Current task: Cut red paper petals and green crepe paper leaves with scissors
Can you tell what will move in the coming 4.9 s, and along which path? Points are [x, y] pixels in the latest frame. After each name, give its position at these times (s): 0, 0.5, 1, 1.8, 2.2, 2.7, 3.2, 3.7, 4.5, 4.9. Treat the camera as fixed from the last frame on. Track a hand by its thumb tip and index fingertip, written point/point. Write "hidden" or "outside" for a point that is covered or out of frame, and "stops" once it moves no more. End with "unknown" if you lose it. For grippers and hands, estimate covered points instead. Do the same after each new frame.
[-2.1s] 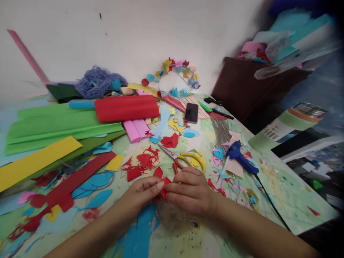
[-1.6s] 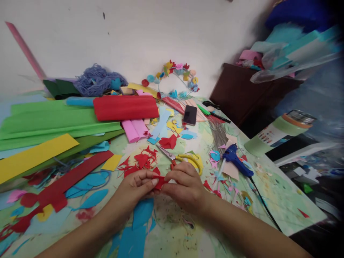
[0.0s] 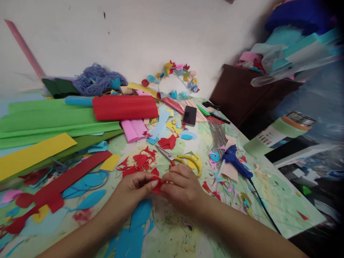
small folded red paper piece: [158, 186] [159, 186] [164, 183] [162, 184] stops
left hand: [160, 182]/[159, 183] [160, 186]/[160, 177] [158, 195]/[170, 189] [157, 181]/[159, 184] [158, 181]/[158, 183] [159, 182]/[159, 184] [158, 183]/[158, 182] [158, 181]/[158, 179] [159, 182]/[160, 175] [160, 179]/[157, 185]
right hand: [160, 187]/[162, 191] [158, 189]/[157, 185] [163, 180]/[166, 182] [163, 185]/[163, 192] [162, 187]/[162, 193] [162, 188]/[163, 195] [164, 184]/[163, 193] [164, 184]/[164, 194] stops

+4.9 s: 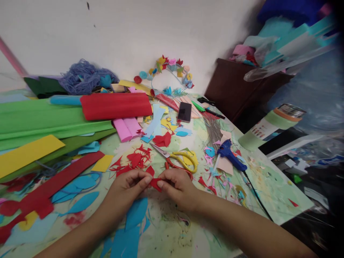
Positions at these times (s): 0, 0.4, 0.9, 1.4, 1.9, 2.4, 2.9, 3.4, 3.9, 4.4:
left hand: [154, 177]/[152, 183] [155, 182]/[153, 189] [155, 184]/[151, 193] [153, 180]/[151, 192] [157, 185]/[154, 190] [154, 180]/[152, 191] [156, 183]/[152, 189] [155, 180]/[153, 189] [154, 177]/[148, 191] [154, 178]/[149, 192]
right hand: [158, 183]/[162, 192] [159, 184]/[163, 192] [153, 192]/[167, 194] [155, 188]/[167, 194] [157, 190]/[164, 196] [155, 187]/[165, 196] [156, 189]/[165, 196] [156, 186]/[166, 195] [157, 183]/[167, 191] [152, 189]/[165, 191]

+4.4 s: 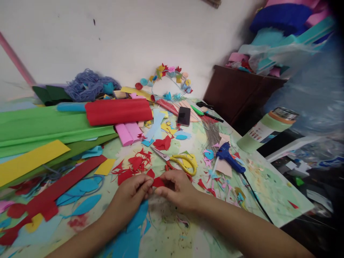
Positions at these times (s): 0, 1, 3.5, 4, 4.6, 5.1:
small folded red paper piece: [157, 183] [154, 178] [140, 176] [138, 172] [137, 170] [135, 169]
scissors with yellow and red handles: [174, 161] [174, 161] [174, 161] [171, 161] [170, 158] [165, 177]
left hand: [155, 180]/[150, 194] [154, 179]/[150, 190] [144, 171]/[138, 164] [142, 167]/[136, 162] [141, 167]/[136, 160] [136, 165]/[131, 156]
right hand: [153, 190]/[165, 193] [157, 180]/[167, 189] unknown

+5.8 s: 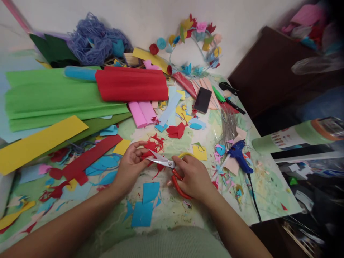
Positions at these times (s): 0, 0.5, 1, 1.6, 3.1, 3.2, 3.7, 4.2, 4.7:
right hand: [168, 179]/[172, 159] [168, 179]/[172, 160] [167, 180]/[172, 164] [167, 180]/[173, 168] [168, 181]/[174, 168] [169, 181]/[174, 168] [169, 177]/[174, 164] [168, 178]/[172, 160] [173, 175]/[176, 156]

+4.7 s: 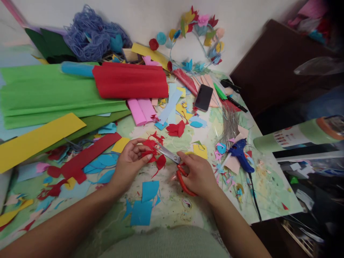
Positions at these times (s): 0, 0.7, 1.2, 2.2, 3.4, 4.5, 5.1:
small folded red paper piece: [150, 156] [149, 157] [149, 158] [147, 158] [148, 160] [151, 160] [159, 176]
scissors with yellow and red handles: [181, 163] [175, 166] [175, 167] [176, 168] [176, 168] [176, 167] [172, 175]
left hand: [152, 155]/[145, 141] [153, 158]/[146, 142] [154, 159]/[148, 143] [149, 152]/[145, 140] [151, 155]/[144, 139] [155, 158]/[148, 141] [166, 178]/[164, 151]
right hand: [172, 174]/[176, 154] [168, 179]/[172, 157] [168, 179]/[171, 159] [169, 179]/[171, 161] [169, 180]/[172, 161] [169, 178]/[172, 160] [168, 181]/[161, 165]

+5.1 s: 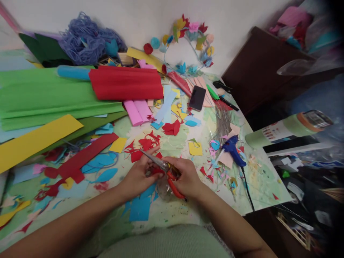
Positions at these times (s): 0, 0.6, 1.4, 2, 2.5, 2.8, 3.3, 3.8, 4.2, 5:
small folded red paper piece: [156, 172] [152, 159] [148, 154] stops
scissors with yellow and red handles: [168, 171] [178, 160] [175, 164] stops
left hand: [163, 174]/[161, 148] [156, 160]/[149, 141] [151, 156]/[142, 137] [152, 157]/[144, 138] [152, 157]/[144, 137] [152, 156]/[143, 137] [149, 153]/[142, 136] [148, 151]/[140, 135] [151, 154]/[143, 136] [150, 153]/[143, 136]
right hand: [165, 176]/[158, 161] [172, 169]/[174, 152] [170, 173]/[170, 157] stops

